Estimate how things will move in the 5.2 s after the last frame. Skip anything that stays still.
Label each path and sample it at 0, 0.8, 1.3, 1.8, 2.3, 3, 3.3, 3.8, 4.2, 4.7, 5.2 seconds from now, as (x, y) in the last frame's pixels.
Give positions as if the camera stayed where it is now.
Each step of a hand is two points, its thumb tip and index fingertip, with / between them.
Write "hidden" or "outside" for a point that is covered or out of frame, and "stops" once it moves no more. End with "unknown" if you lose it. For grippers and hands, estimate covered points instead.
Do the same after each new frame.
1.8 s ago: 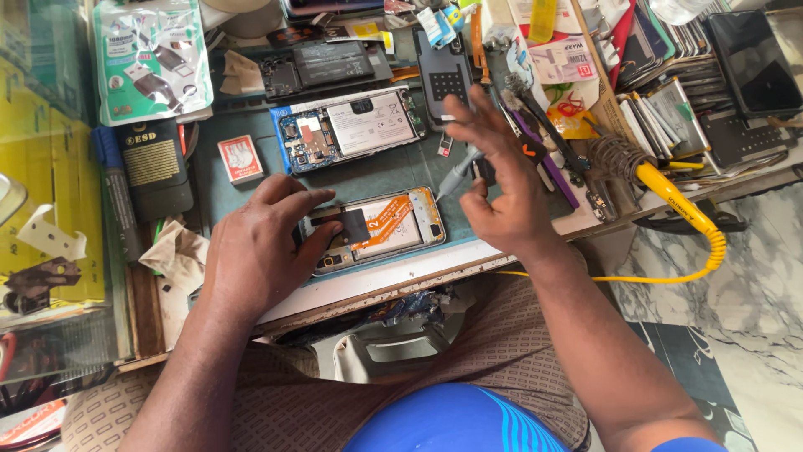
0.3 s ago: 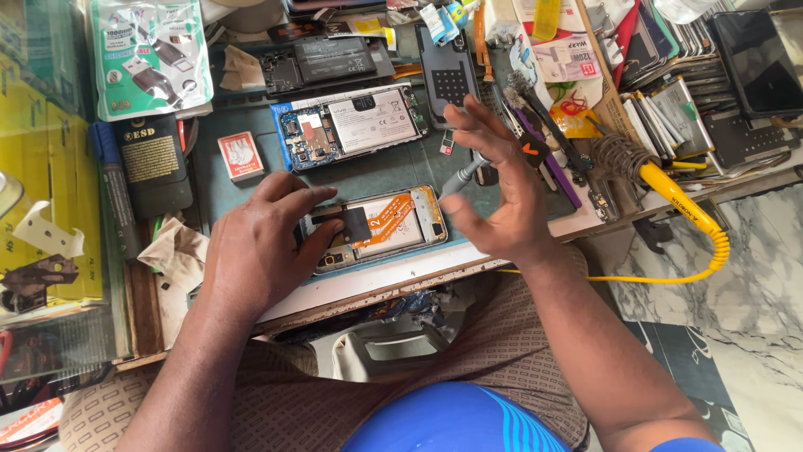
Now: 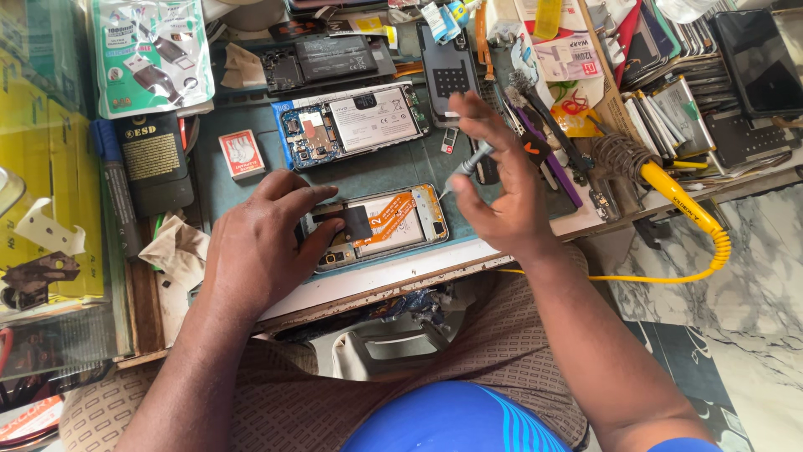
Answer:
grey precision screwdriver: (467, 167) (466, 166) (485, 158) (452, 203) (464, 177) (497, 139) (470, 164) (458, 162) (457, 163) stops
right hand: (469, 179)/(461, 127) (454, 190)/(474, 114) (466, 183)/(482, 126) (443, 213)/(444, 197) (457, 192)/(459, 173) (478, 160)/(474, 149) (452, 181)/(456, 158) (441, 181)/(448, 159) (440, 181)/(448, 159) (437, 186)/(439, 143) (435, 183)/(440, 130)

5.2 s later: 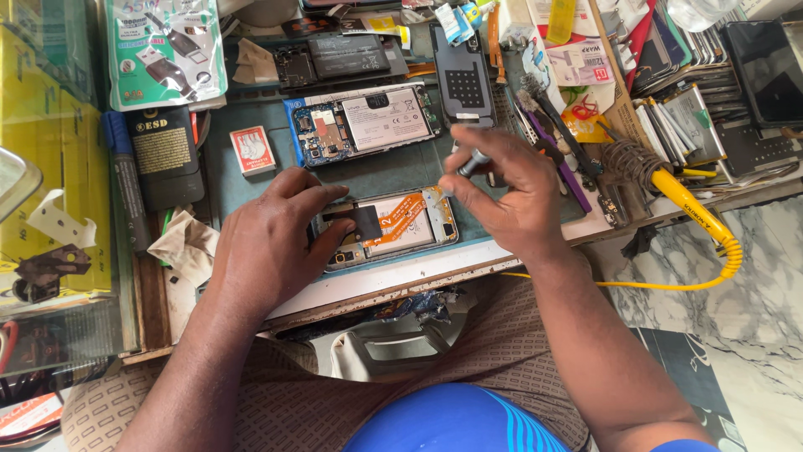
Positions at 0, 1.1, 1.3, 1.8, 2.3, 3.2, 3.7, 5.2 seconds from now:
grey precision screwdriver: (465, 168) (462, 169) (460, 167) (482, 163) (519, 138) (484, 147) (471, 150) (462, 150)
right hand: (447, 185)/(455, 131) (449, 182)/(451, 125) (449, 183)/(457, 118) (464, 178)/(500, 104) (501, 143)/(514, 129) (462, 163)/(478, 140) (447, 163)/(465, 144) (461, 162)/(463, 106)

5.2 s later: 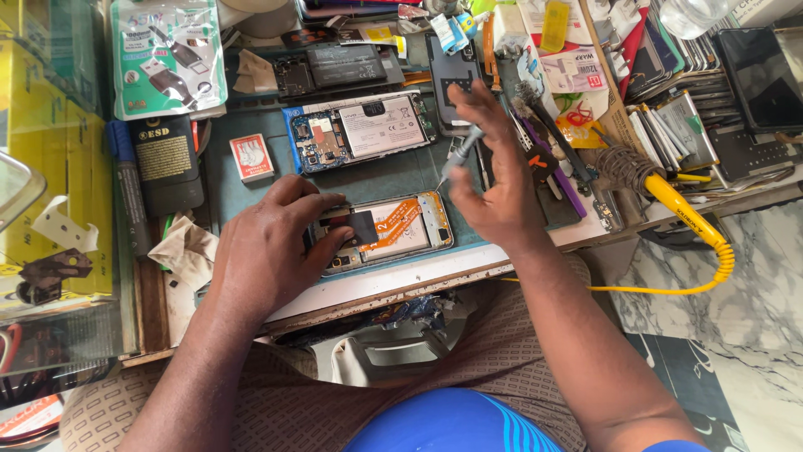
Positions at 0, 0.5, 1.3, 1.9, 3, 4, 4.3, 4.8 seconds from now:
grey precision screwdriver: (457, 157) (459, 159) (461, 161) (461, 154) (469, 156) (522, 141) (511, 142) (495, 193)
right hand: (457, 169)/(457, 115) (463, 171)/(464, 118) (467, 166)/(468, 116) (463, 170)/(464, 116) (445, 176)/(475, 106) (508, 145)/(525, 130) (501, 140)/(513, 130) (473, 204)/(501, 161)

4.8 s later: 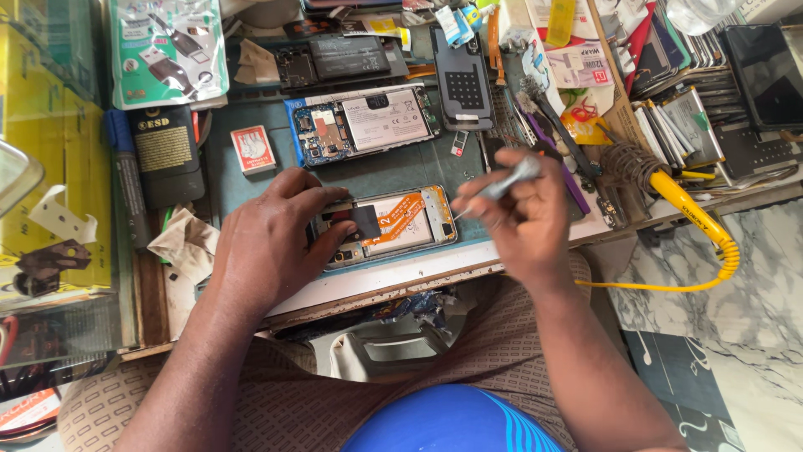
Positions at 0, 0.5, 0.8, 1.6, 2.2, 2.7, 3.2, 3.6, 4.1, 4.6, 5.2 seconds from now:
grey precision screwdriver: (499, 188) (470, 211) (469, 213) (476, 207) (467, 219) (464, 221) (464, 215) (462, 209) (462, 221) (460, 220) (478, 207)
right hand: (477, 199)/(506, 156) (448, 224)/(477, 169) (448, 227)/(477, 172) (456, 225)/(485, 167) (452, 234)/(458, 190) (458, 229)/(468, 188) (471, 217)/(466, 170) (467, 213)/(465, 167) (466, 214)/(463, 173) (469, 218)/(464, 172) (464, 227)/(490, 156)

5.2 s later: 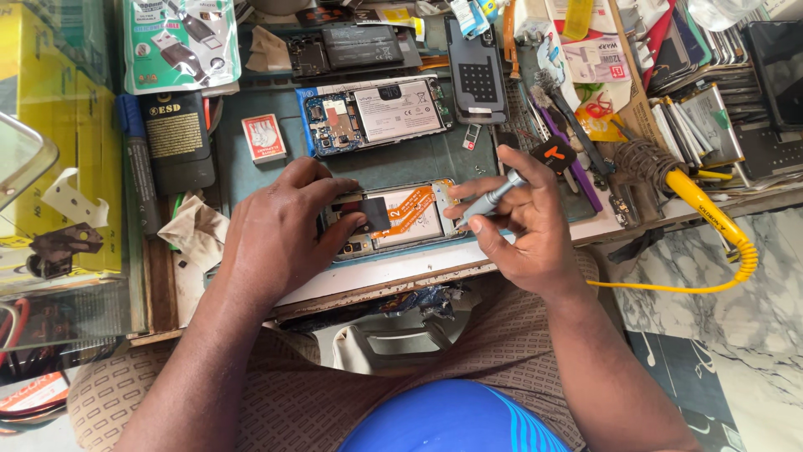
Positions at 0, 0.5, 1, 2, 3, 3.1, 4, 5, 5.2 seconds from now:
grey precision screwdriver: (489, 201) (494, 199) (471, 238) (491, 183) (517, 191) (508, 198) (500, 208) stops
right hand: (475, 221)/(504, 149) (476, 221)/(510, 151) (459, 244)/(459, 224) (482, 194)/(484, 179) (485, 206)/(496, 187) (482, 210)/(493, 192) (480, 221)/(474, 184) (485, 213)/(502, 167) (492, 214)/(504, 165)

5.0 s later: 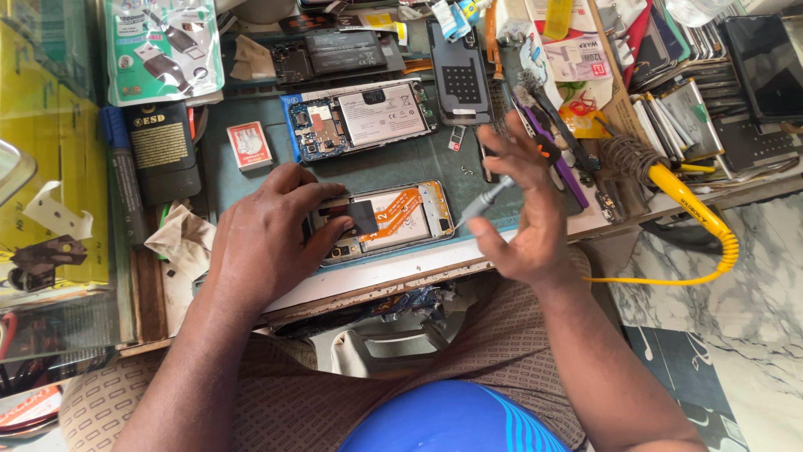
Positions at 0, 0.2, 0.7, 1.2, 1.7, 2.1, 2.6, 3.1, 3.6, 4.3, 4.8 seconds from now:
grey precision screwdriver: (482, 202) (479, 207) (481, 208) (500, 197) (490, 204) (491, 205) (485, 210) stops
right hand: (471, 212)/(485, 166) (478, 213)/(487, 164) (480, 209)/(485, 169) (485, 211)/(517, 152) (474, 219)/(501, 163) (473, 220)/(499, 167) (470, 223)/(492, 170) (478, 218)/(481, 178) stops

